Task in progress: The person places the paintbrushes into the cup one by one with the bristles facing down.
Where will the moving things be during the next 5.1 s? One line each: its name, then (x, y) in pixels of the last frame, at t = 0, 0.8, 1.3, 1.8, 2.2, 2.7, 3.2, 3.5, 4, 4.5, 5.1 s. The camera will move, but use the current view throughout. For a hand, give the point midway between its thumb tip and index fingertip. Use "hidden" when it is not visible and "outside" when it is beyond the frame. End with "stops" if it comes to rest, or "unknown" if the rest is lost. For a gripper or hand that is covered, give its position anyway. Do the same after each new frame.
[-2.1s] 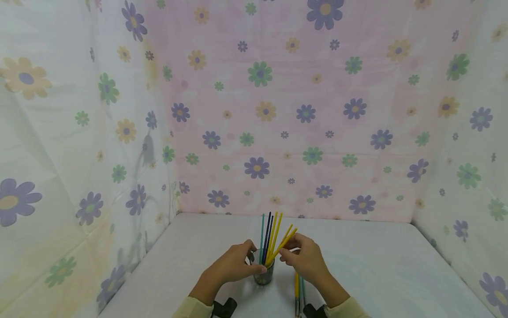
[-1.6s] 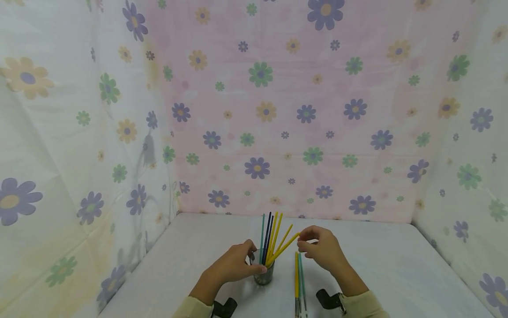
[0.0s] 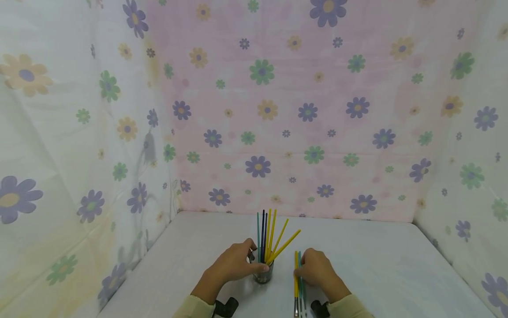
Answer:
thin teal paintbrush: (302, 284) (301, 284) (301, 285) (303, 284) (308, 276) (312, 259) (309, 242) (309, 235) (296, 236) (284, 247) (279, 252)
right hand: (294, 271) (291, 271) (292, 272) (295, 271) (303, 258) (310, 239) (311, 228) (312, 223) (298, 229) (285, 239) (278, 249)

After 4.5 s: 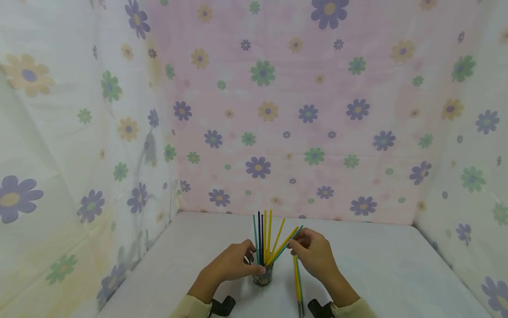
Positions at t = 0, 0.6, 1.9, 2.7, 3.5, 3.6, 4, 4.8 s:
right hand: (285, 241) (277, 251) (313, 259) (305, 270) (294, 273) (293, 272) (292, 273) (288, 273)

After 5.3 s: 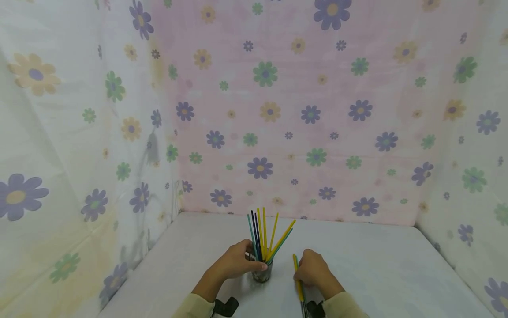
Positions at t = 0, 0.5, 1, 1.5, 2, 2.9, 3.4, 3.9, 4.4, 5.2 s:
thin teal paintbrush: hidden hidden hidden (317, 286) (323, 287) (322, 265) (312, 252) (301, 234) (288, 234) (278, 247)
thick yellow paintbrush: (300, 288) (315, 287) (317, 287) (309, 286) stops
right hand: (294, 274) (308, 275) (311, 273) (307, 273) (317, 273) (318, 248) (312, 235) (302, 221) (289, 222) (278, 237)

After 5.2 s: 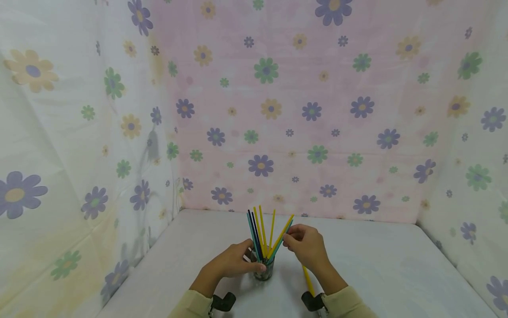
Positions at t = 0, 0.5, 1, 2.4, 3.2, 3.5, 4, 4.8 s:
thick yellow paintbrush: (310, 284) (310, 284) (310, 284) (310, 284) (309, 282) (307, 282) (307, 271) (300, 238)
right hand: (279, 235) (276, 239) (284, 239) (309, 269) (301, 273) (299, 273) (300, 257) (297, 226)

